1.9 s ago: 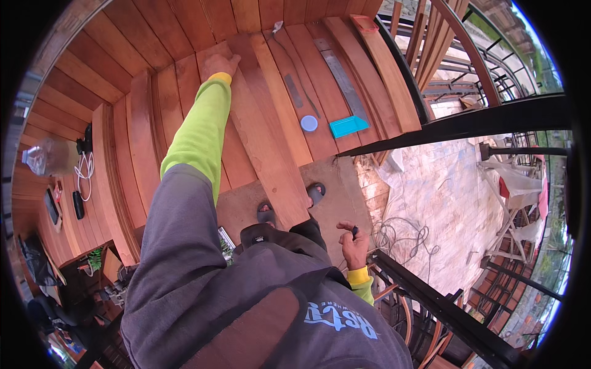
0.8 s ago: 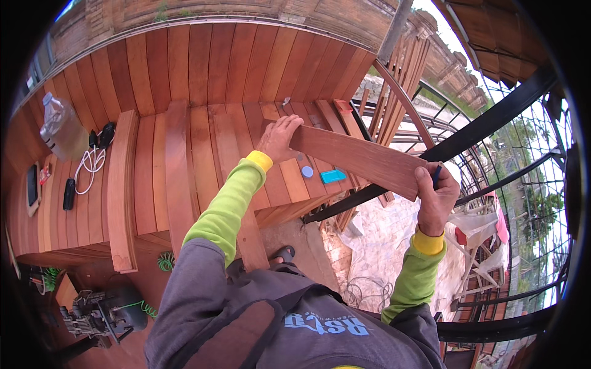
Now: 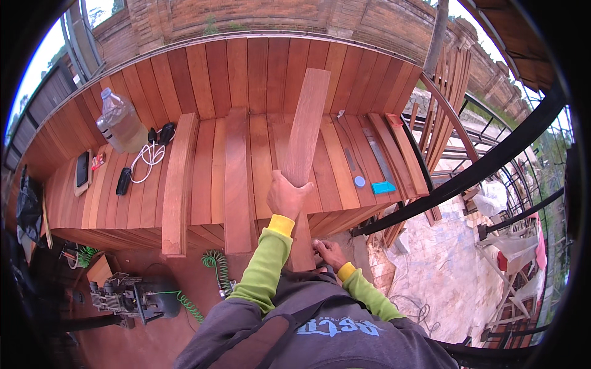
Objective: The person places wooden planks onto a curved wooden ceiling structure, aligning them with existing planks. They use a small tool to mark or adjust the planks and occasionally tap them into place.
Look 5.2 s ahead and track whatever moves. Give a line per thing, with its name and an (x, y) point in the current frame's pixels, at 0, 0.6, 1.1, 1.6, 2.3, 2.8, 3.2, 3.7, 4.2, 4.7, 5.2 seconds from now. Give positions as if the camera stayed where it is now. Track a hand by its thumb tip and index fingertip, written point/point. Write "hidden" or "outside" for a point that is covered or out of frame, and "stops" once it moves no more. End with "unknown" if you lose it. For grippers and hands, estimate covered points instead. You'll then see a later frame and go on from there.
reddish-brown wooden plank: (298, 166) (282, 183) (307, 178) (324, 175) (318, 177) hidden hidden hidden hidden hidden hidden
light wooden plank with a knot: (307, 242) (307, 199) (353, 191) (339, 189) (311, 187) (299, 177) (298, 178) (293, 177) (296, 176) (291, 176) (290, 176)
blue marking pen: (396, 221) (331, 241) (372, 251) (372, 241) (350, 225) (344, 231) (346, 232) (347, 237) (346, 238) (350, 240) (349, 242)
left hand: (308, 184)/(281, 176) (297, 196)/(271, 193) (323, 185)/(301, 183) (338, 244)/(332, 211) (331, 219)/(319, 205) (319, 196)/(311, 188) (320, 194)/(310, 186) (315, 192)/(310, 185) (337, 247)/(333, 211) (330, 242)/(327, 212) (328, 243)/(326, 213)
right hand: (314, 241)/(311, 248) (325, 236)/(326, 243) (367, 242)/(366, 253) (366, 233)/(365, 243) (347, 220)/(345, 230) (339, 226)/(339, 235) (341, 228)/(341, 237) (340, 239)/(340, 227) (339, 241)/(340, 229) (343, 239)/(344, 236) (343, 240)/(341, 241)

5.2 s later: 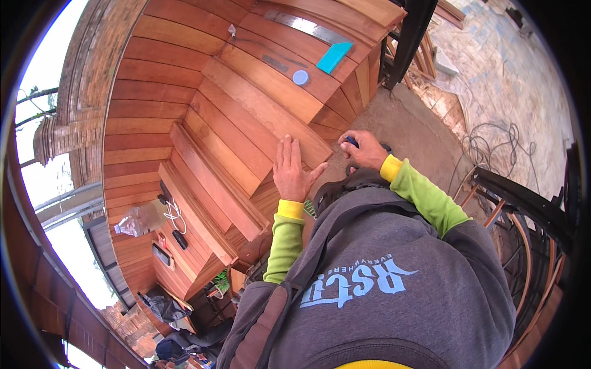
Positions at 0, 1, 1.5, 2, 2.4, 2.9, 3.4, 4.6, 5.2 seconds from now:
blue marking pen: (351, 141) (344, 141) (333, 148) (334, 148) (340, 150) (346, 155) (348, 151) (217, 52) (215, 49)
left hand: (325, 163)/(296, 140) (327, 164)/(296, 139) (325, 164)/(297, 140) (293, 124)/(267, 112) (250, 77)/(223, 83) (245, 73)/(220, 79) (246, 71)/(219, 77) (235, 76)/(221, 79) (235, 74)/(220, 76)
right hand: (342, 145)/(342, 146) (335, 143)/(337, 146) (324, 152)/(329, 149) (324, 154)/(330, 153) (330, 155)/(339, 155) (334, 160)/(337, 157) (338, 158)/(346, 154) (212, 50)/(218, 52) (210, 51)/(217, 51)

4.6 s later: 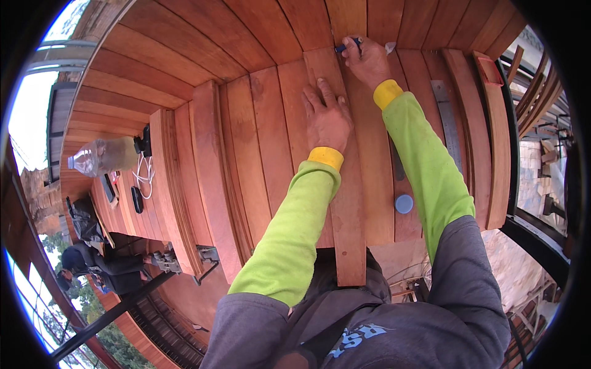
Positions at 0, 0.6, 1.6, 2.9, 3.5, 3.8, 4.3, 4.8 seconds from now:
light wooden plank with a knot: (344, 171) (347, 168) (345, 169) (348, 167) (342, 176) (338, 181) (335, 187) (334, 185)
blue marking pen: (346, 45) (347, 41) (348, 55) (355, 54) (377, 170) (378, 228) (379, 289) (379, 262)
right hand: (345, 38)/(345, 45) (341, 37)/(345, 43) (343, 45)/(353, 55) (350, 52)/(355, 57) (371, 166)/(375, 173) (373, 221)/(376, 224) (378, 281)/(378, 281) (374, 260)/(377, 255)

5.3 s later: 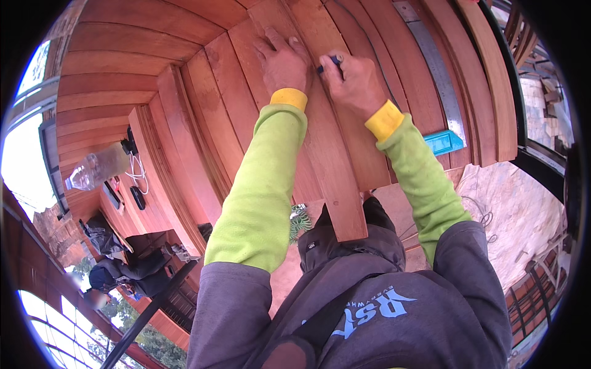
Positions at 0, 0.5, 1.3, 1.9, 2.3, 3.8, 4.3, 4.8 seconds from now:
reddish-brown wooden plank: hidden hidden hidden hidden hidden (280, 256) (321, 285) (320, 245)
light wooden plank with a knot: (319, 120) (319, 111) (321, 113) (323, 110) (324, 127) (276, 166) stops
blue marking pen: (328, 64) (304, 10) (353, 117) (358, 127) (362, 134) (324, 336) (358, 352) (355, 301)
left hand: (294, 39)/(266, 30) (298, 40)/(270, 30) (299, 41)/(270, 31) (297, 40)/(269, 30) (297, 35)/(268, 24) (303, 207)/(289, 185) (333, 238)/(333, 212) (331, 184)/(326, 182)
right hand: (323, 66)/(330, 72) (299, 5)/(307, 11) (344, 102)/(353, 113) outside (355, 133)/(360, 139) (318, 333)/(319, 328) (353, 356)/(352, 345) (341, 306)/(357, 298)

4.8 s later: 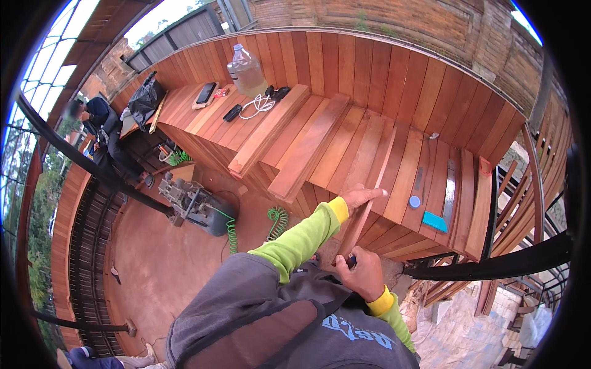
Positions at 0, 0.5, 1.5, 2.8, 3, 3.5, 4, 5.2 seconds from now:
reddish-brown wooden plank: (373, 192) (290, 128) (278, 121) (270, 125) stops
light wooden plank with a knot: (363, 171) (363, 171) (363, 171) (363, 171) (363, 171) (361, 173) (369, 177) (418, 203)
dark reddish wooden plank: (311, 146) (311, 146) (311, 146) (314, 142) (310, 147) (314, 144) (319, 150) (400, 186)
blue marking pen: (351, 262) (355, 236) (321, 217) (371, 243) (369, 238) (358, 230) (370, 233) (404, 272)
left hand: (381, 190)/(372, 197) (290, 151)/(274, 132) (277, 134)/(264, 126) (301, 187)/(281, 173) (276, 165)/(271, 170) (305, 178)/(289, 164) (317, 180)/(305, 169) (376, 251)/(386, 217)
right hand: (338, 259)/(351, 263) (342, 231)/(347, 233) (315, 210)/(317, 216) (365, 235)/(363, 239) (364, 230)/(363, 233) (352, 221)/(348, 232) (368, 223)/(363, 236) (402, 257)/(395, 264)

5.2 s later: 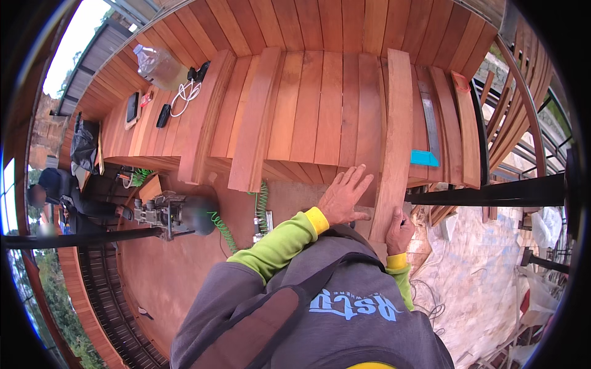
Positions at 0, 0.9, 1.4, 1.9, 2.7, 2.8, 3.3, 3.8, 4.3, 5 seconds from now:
light wooden plank with a knot: (398, 148) (404, 151) (380, 154) (362, 128) (367, 131) stops
dark reddish wooden plank: (369, 129) (366, 126) (361, 129) (344, 118) stops
blue marking pen: (404, 221) (407, 228) (390, 220) (373, 179) (376, 194) (369, 207) (365, 209) (370, 222) (368, 216) (369, 213)
left hand: (366, 210)/(366, 171) (369, 208)/(376, 180) (361, 194)/(354, 171) (358, 153)/(356, 141) (359, 148)/(359, 136) (358, 148)/(358, 135) (352, 206)/(361, 166) unknown
right hand: (397, 208)/(391, 215) (402, 214)/(393, 220) (385, 207)/(379, 219) (368, 168)/(365, 185) (368, 184)/(367, 194) (363, 197)/(361, 202) (359, 201)/(354, 205) (367, 213)/(362, 214) (365, 207)/(361, 204) (365, 205)/(360, 204)

